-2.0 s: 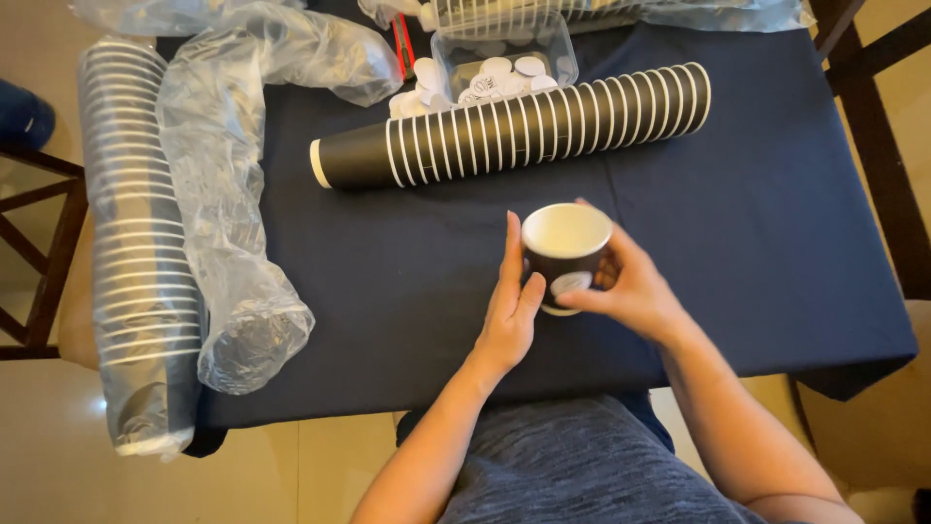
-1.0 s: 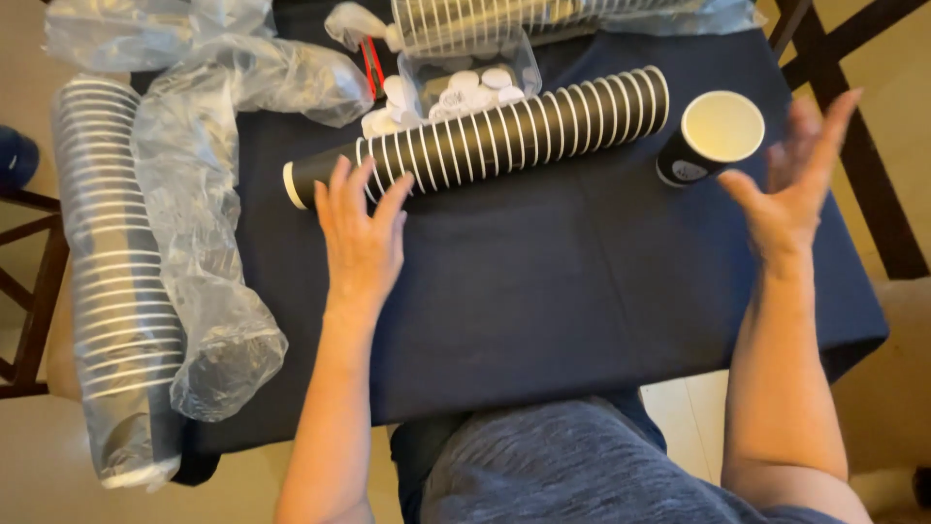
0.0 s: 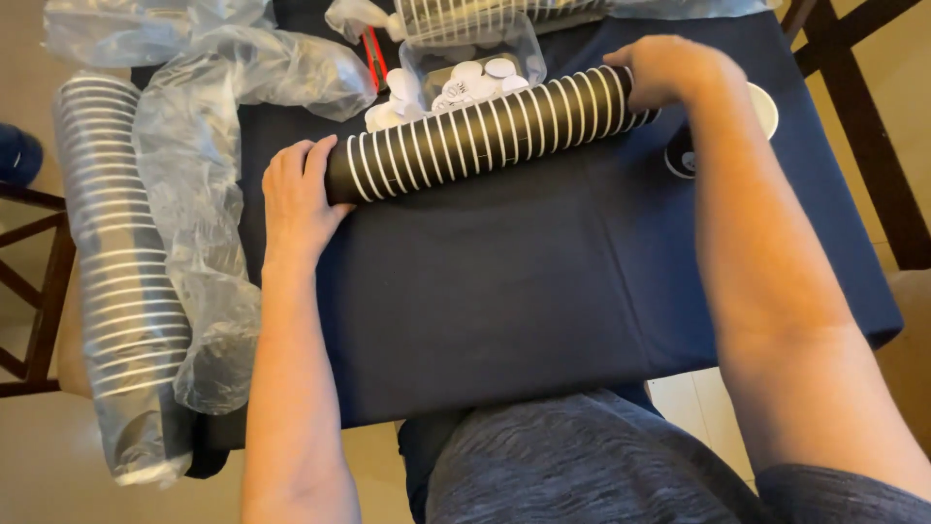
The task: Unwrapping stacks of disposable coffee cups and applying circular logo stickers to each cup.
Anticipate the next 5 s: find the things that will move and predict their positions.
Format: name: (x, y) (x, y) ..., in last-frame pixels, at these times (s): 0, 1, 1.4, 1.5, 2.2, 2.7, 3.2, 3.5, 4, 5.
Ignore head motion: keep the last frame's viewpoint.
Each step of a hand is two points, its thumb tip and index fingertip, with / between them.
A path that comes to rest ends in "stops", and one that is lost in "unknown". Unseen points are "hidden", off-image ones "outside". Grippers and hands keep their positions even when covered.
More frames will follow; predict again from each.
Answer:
black paper cup: (332, 172) (333, 175) (314, 180) (285, 187) (496, 238) (514, 238) stops
round white logo sticker: hidden hidden hidden hidden hidden (468, 84) (519, 147) (573, 269) (552, 325) (544, 339)
left hand: (345, 203)/(329, 136) (336, 218)/(333, 147) (316, 226)/(313, 169) (299, 233)/(289, 179) (518, 282)/(480, 211) (528, 282)/(504, 213) (526, 294)/(479, 191) (522, 305)/(494, 251) (563, 332)/(553, 299) (560, 338)/(548, 313)
right hand: (624, 101)/(601, 51) (392, 205)/(370, 140) (394, 199)/(361, 137) (394, 199)/(363, 135) (474, 78)/(465, 68) (473, 102)/(468, 69) (531, 152)/(533, 147) (585, 270)/(586, 278) (563, 329)/(567, 330) (570, 343)/(562, 293)

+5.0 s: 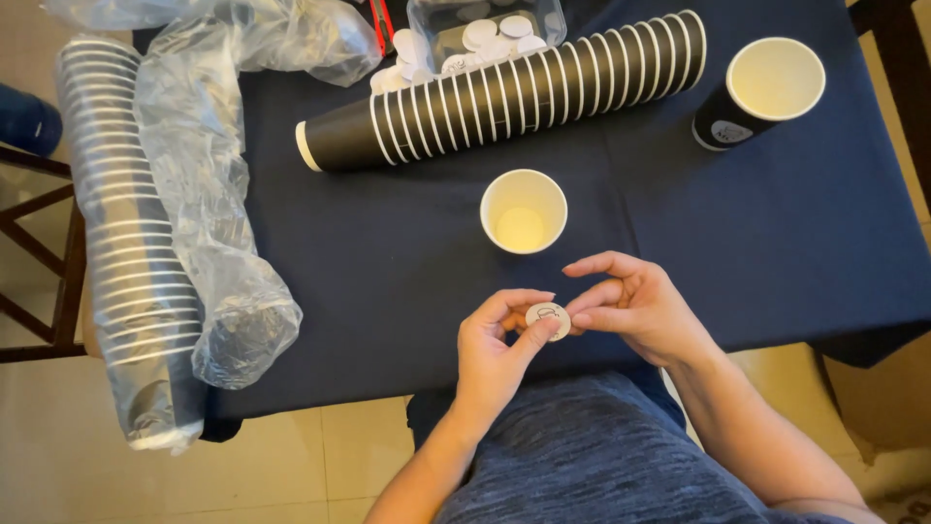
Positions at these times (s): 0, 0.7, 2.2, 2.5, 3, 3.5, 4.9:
round white logo sticker: (547, 322) (547, 327) (549, 329) (548, 327) (548, 327) (550, 329) (470, 291)
left hand: (563, 322)/(551, 295) (564, 326)/(555, 298) (563, 327)/(552, 299) (563, 325)/(554, 298) (563, 325)/(554, 298) (566, 328)/(559, 301) (463, 307)/(469, 302)
right hand: (574, 327)/(569, 274) (572, 332)/(568, 280) (576, 331)/(567, 248) (575, 331)/(566, 249) (575, 332)/(564, 252) (574, 332)/(560, 255) (486, 132)/(469, 96)

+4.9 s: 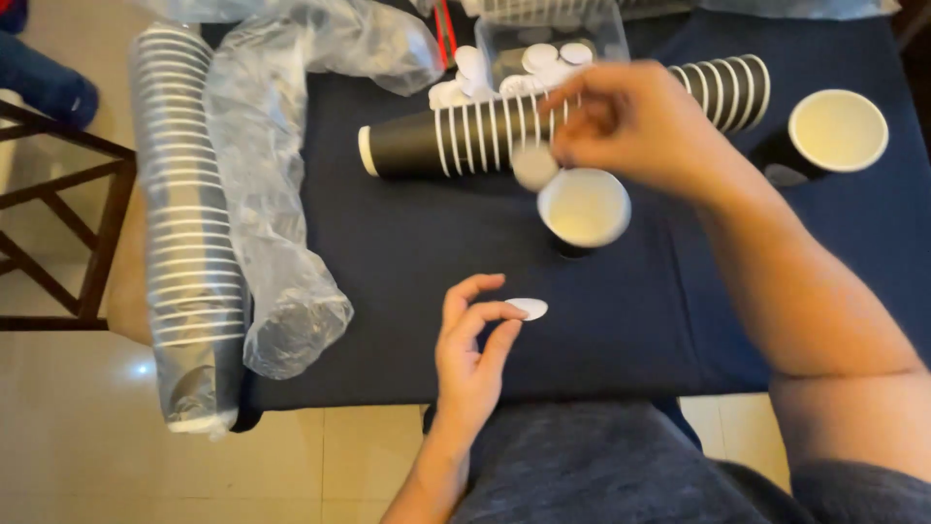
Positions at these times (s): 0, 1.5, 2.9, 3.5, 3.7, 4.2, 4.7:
black paper cup: (583, 213) (583, 213) (599, 277) stops
round white logo sticker: (525, 309) (611, 310) (619, 298) (608, 304) stops
left hand: (517, 323)/(524, 320) (558, 308)/(561, 265) (577, 285)/(546, 213) (579, 287)/(556, 222) (586, 292)/(557, 224) (601, 300)/(560, 222) (602, 298)/(561, 221)
right hand: (557, 156)/(545, 121) (629, 316)/(637, 317) (637, 304)/(642, 306) (626, 306)/(633, 311) (624, 306)/(631, 310) stops

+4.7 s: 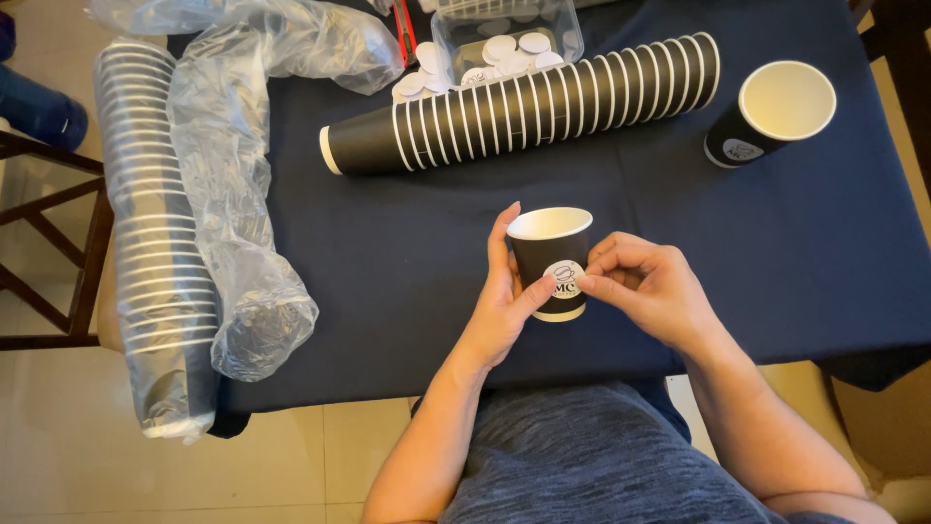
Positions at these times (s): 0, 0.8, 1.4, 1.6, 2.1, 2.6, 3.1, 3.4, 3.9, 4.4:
black paper cup: (551, 263) (561, 266) (561, 273) (567, 281) (568, 288) (566, 293) (570, 298) (568, 294) (578, 304) (586, 298)
round white logo sticker: (564, 279) (568, 283) (567, 286) (571, 293) (572, 306) (568, 306) (574, 313) (573, 311) (575, 326) (577, 320)
left hand: (558, 279)/(516, 206) (558, 279)/(519, 213) (552, 277)/(518, 212) (554, 282)/(526, 218) (533, 269)/(536, 224) (527, 265)/(533, 227) (543, 274)/(543, 235) (543, 271)/(540, 232) (552, 283)/(552, 227) (549, 273)/(545, 216)
right hand: (580, 282)/(586, 286) (581, 274)/(606, 280) (576, 289)/(591, 209) (575, 287)/(595, 226) (542, 315)/(578, 236) (568, 311)/(566, 228) (563, 298)/(577, 260) (549, 327)/(569, 241) (599, 313)/(587, 275) (586, 310)/(585, 259)

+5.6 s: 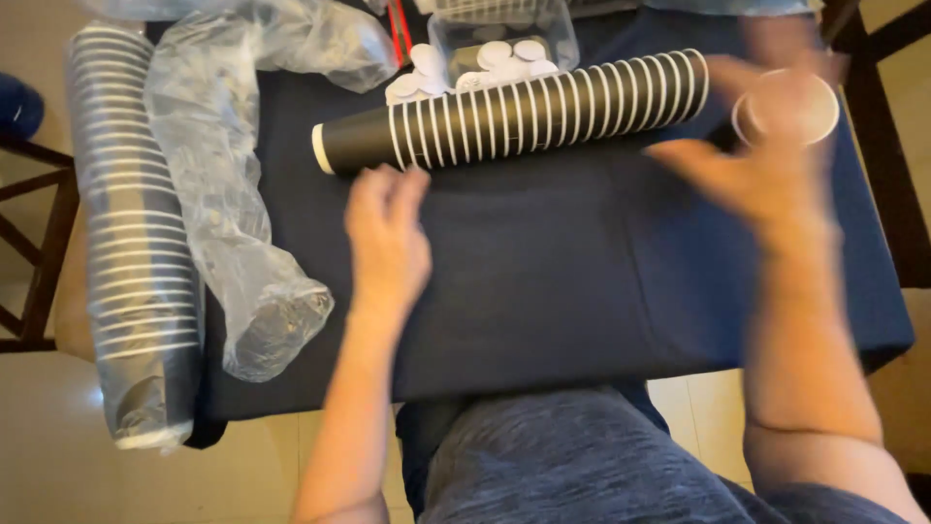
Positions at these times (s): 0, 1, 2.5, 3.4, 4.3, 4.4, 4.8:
black paper cup: (355, 143) (373, 147) (514, 241) (528, 231) (539, 227) (541, 233) (547, 228)
unwrapped stack of black cups: (515, 118) (543, 123) (538, 129) stops
round white logo sticker: hidden hidden hidden (484, 55) (602, 210) (599, 245) (575, 298)
left hand: (410, 225)/(423, 181) (369, 194)/(367, 124) (513, 262)/(521, 220) (536, 263)/(504, 185) (552, 277)/(526, 199) (551, 279)/(515, 184) (530, 310)/(514, 257)
right hand: (654, 157)/(687, 84) (426, 186)/(410, 114) (493, 102)/(489, 73) (488, 60)/(510, 69) (605, 213)/(612, 210) (605, 239)/(604, 238) (583, 301)/(586, 270)

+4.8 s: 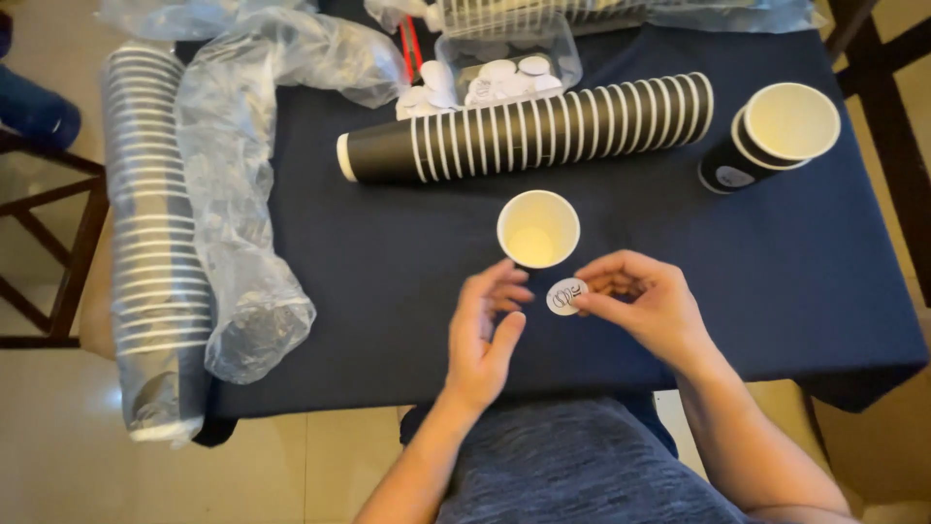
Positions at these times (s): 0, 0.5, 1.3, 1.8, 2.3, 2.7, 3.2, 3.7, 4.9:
round white logo sticker: (567, 297) (548, 309) (549, 322) (554, 331) stops
left hand: (521, 309)/(505, 257) (543, 303)/(542, 290) (564, 322)/(557, 292) (571, 334)/(559, 302) stops
right hand: (575, 300)/(578, 269) (563, 317)/(567, 306) (576, 328)/(579, 286) (578, 336)/(580, 287) (576, 339)/(581, 294) (579, 340)/(585, 293) (577, 340)/(583, 288) (578, 340)/(581, 285) (578, 337)/(576, 279)

